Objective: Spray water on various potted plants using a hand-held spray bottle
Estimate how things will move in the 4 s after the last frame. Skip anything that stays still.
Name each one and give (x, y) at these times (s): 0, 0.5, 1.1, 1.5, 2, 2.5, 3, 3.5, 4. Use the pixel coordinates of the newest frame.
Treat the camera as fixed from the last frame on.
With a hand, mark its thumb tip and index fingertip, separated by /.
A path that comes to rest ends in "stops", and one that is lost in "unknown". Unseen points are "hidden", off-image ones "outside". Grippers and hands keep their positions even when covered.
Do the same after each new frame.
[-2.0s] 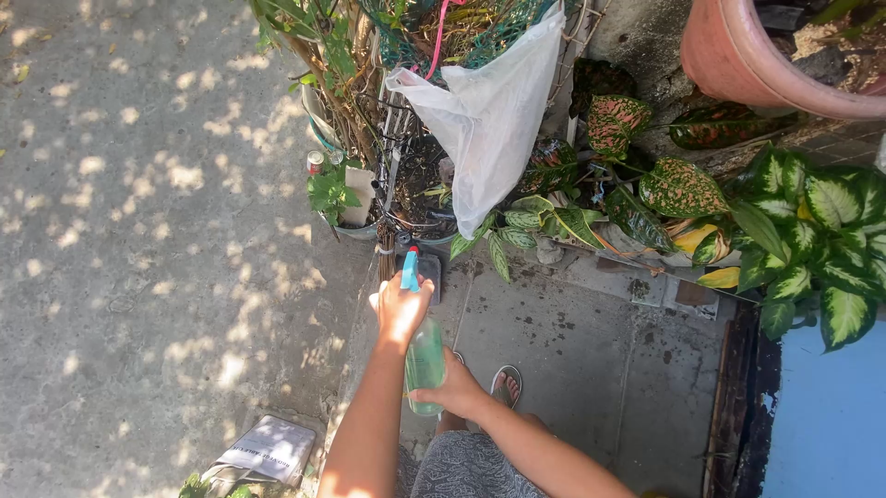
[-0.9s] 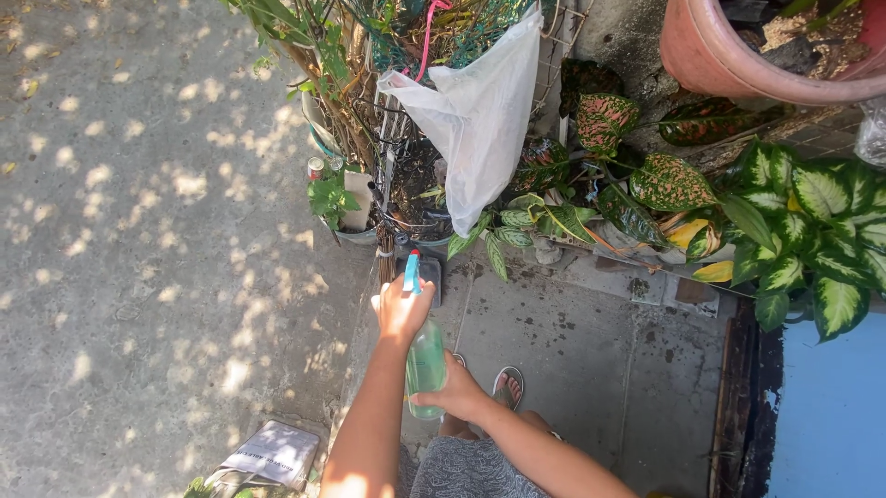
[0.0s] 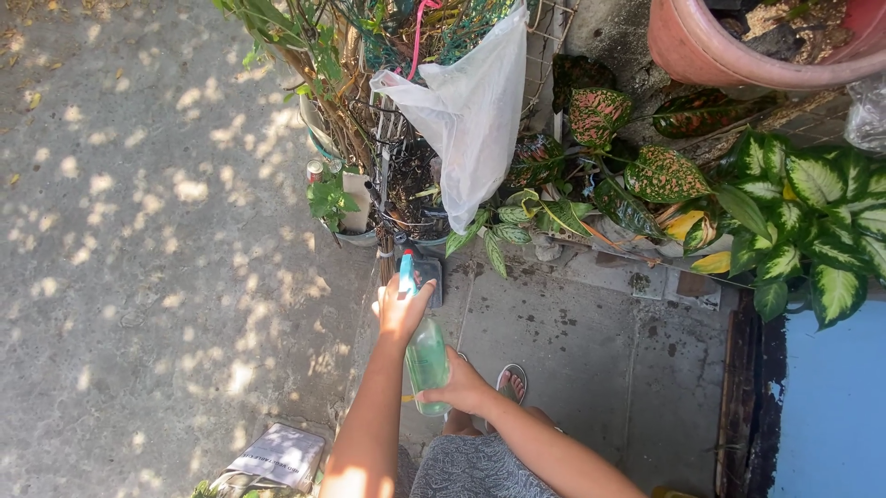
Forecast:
green spray bottle with blue trigger head: (424, 343) (431, 341) (488, 344) (492, 339) (508, 345) (556, 370) (561, 380) (549, 384) (523, 377)
left hand: (432, 283)/(420, 280) (439, 284)/(428, 278) (509, 291)/(497, 294) (512, 287)/(501, 290) (531, 297)/(517, 295) (580, 316)/(557, 308) (576, 327)/(559, 322) (567, 331)/(548, 321) (535, 317)/(512, 319)
right hand: (417, 398)/(427, 354) (424, 395)/(435, 355) (466, 388)/(479, 357) (470, 385)/(486, 353) (490, 397)/(504, 361) (547, 426)/(552, 380) (556, 440)/(557, 391) (550, 445)/(552, 397) (531, 439)/(530, 390)

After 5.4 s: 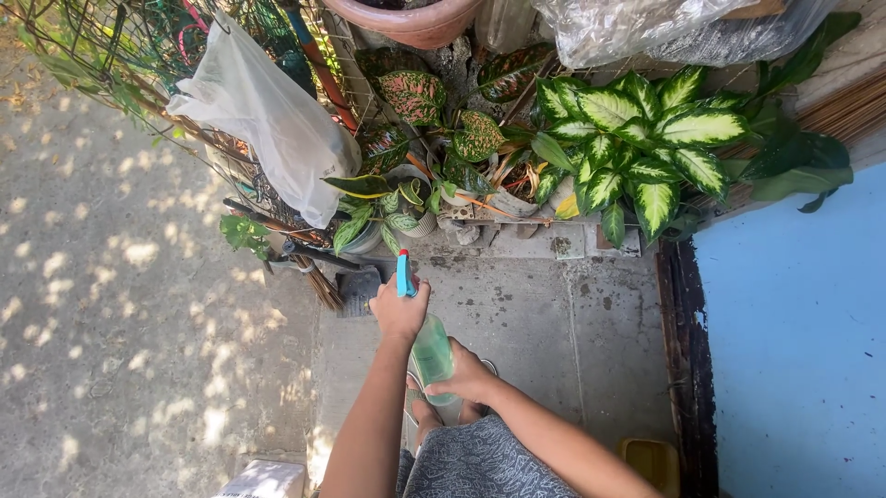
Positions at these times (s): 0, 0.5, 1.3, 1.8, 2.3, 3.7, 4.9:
green spray bottle with blue trigger head: (426, 338) (431, 339) (436, 348) (431, 347) (441, 344) (447, 323) (438, 316)
left hand: (430, 283)/(417, 288) (432, 286)/(418, 290) (434, 291)/(427, 296) (428, 291)/(422, 297) (448, 292)/(436, 294) (466, 276)/(449, 272) (456, 269)/(435, 261)
right hand: (429, 392)/(436, 348) (430, 395)/(436, 351) (437, 401)/(442, 360) (435, 402)/(439, 361) (437, 400)/(445, 357) (435, 383)/(448, 339) (427, 379)/(439, 328)

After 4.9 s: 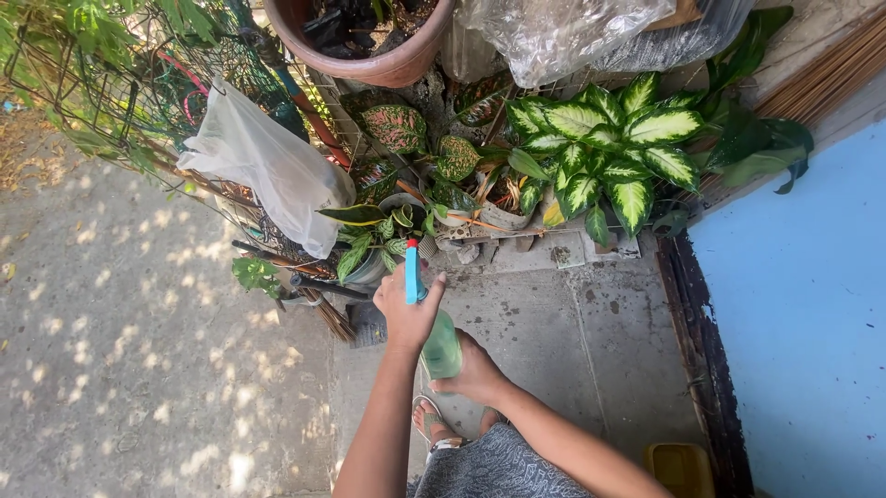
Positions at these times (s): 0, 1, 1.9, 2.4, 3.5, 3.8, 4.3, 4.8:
green spray bottle with blue trigger head: (436, 326) (486, 326) (490, 328) (485, 333) (485, 343) (485, 343) (481, 342) (510, 333)
left hand: (446, 279)/(426, 274) (517, 275)/(495, 262) (520, 282)/(503, 271) (516, 287)/(494, 278) (509, 292)/(490, 299) (510, 293)/(496, 292) (501, 292)/(493, 295) (539, 292)/(527, 292)
right hand: (433, 389)/(440, 340) (461, 372)/(474, 327) (463, 374)/(477, 336) (458, 380)/(472, 338) (458, 390)/(475, 353) (459, 390)/(476, 354) (457, 392)/(474, 357) (479, 377)/(493, 341)

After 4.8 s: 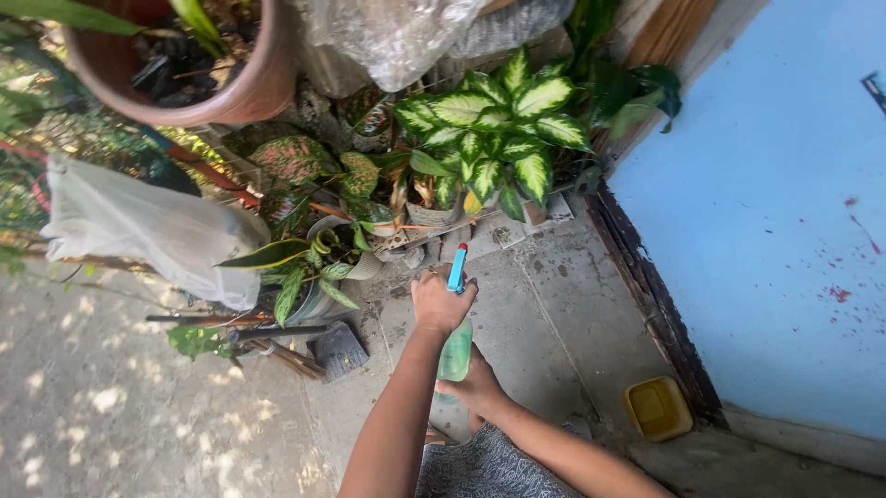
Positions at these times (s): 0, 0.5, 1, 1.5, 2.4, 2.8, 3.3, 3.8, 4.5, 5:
green spray bottle with blue trigger head: (457, 332) (484, 311) (485, 306) (445, 311) (446, 346) (458, 342) (470, 339) (471, 349) (434, 325) (469, 313)
left hand: (474, 284)/(463, 287) (508, 261)/(492, 261) (515, 270)/(490, 253) (458, 293)/(449, 289) (450, 328)/(441, 328) (463, 323)/(453, 325) (476, 321)/(465, 322) (475, 330)/(466, 328) (436, 304)/(428, 303) (482, 301)/(470, 294)
right hand: (437, 384)/(444, 343) (461, 360)/(479, 327) (472, 366)/(486, 326) (465, 350)/(464, 289) (405, 315)/(410, 300) (416, 313)/(421, 291) (434, 305)/(441, 290) (437, 311)/(443, 298) (402, 289)/(407, 278) (450, 272)/(456, 263)

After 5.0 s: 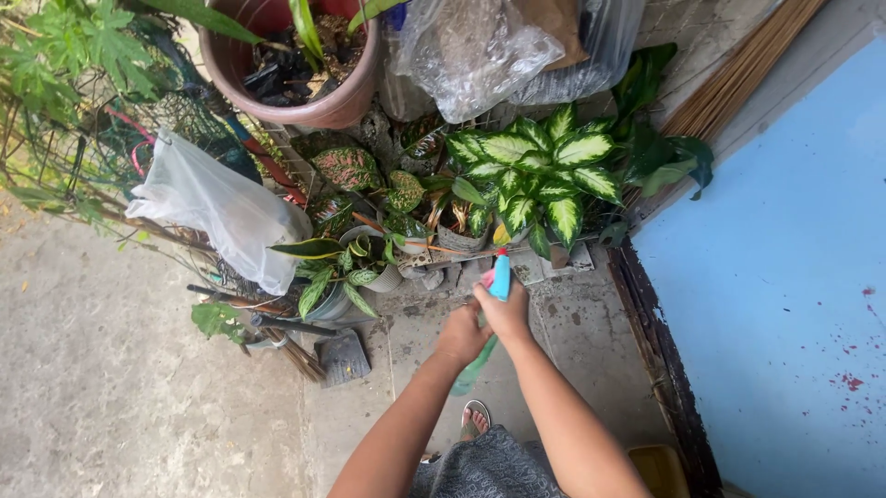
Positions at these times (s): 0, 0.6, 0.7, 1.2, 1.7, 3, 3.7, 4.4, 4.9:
green spray bottle with blue trigger head: (485, 332) (543, 338) (552, 339) (557, 345) (543, 369) (539, 359) (520, 351) (520, 328) (521, 337)
left hand: (498, 323)/(487, 315) (555, 336)/(547, 329) (568, 334)/(558, 327) (570, 344)/(560, 336) (557, 360)/(545, 353) (544, 355)/(535, 347) (527, 344)/(519, 335) (527, 317)/(521, 308) (531, 324)/(519, 316)
right hand: (473, 289)/(480, 283) (541, 294)/(555, 291) (551, 292)/(565, 289) (558, 300)/(576, 297) (549, 322)/(562, 321) (540, 315)/(554, 307) (514, 305)/(529, 297) (515, 283)/(527, 276) (513, 292)/(523, 285)

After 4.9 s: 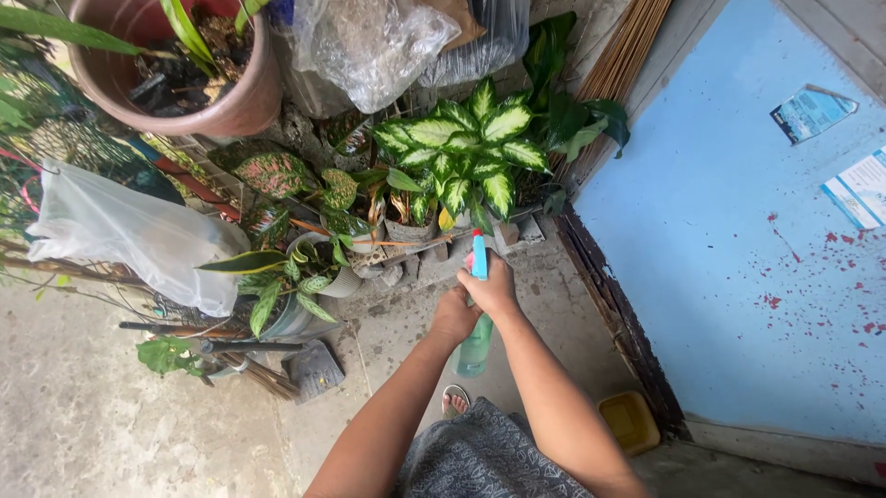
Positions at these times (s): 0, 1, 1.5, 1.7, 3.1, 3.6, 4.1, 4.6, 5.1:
green spray bottle with blue trigger head: (476, 315) (457, 348) (434, 349) (437, 343) (323, 344) (206, 356) (113, 396) (63, 412) (69, 384)
left hand: (484, 301)/(473, 296) (467, 341)/(460, 332) (441, 345)/(438, 336) (442, 341)/(440, 331) (338, 341)/(324, 310) (251, 343)/(222, 323) (163, 386)/(135, 362) (107, 394)/(94, 372) (125, 373)/(94, 339)
right hand: (461, 273)/(470, 264) (441, 305)/(455, 296) (417, 310)/(430, 300) (421, 305)/(440, 292) (291, 315)/(290, 290) (147, 354)/(133, 325) (14, 421)/(2, 378) outside outside

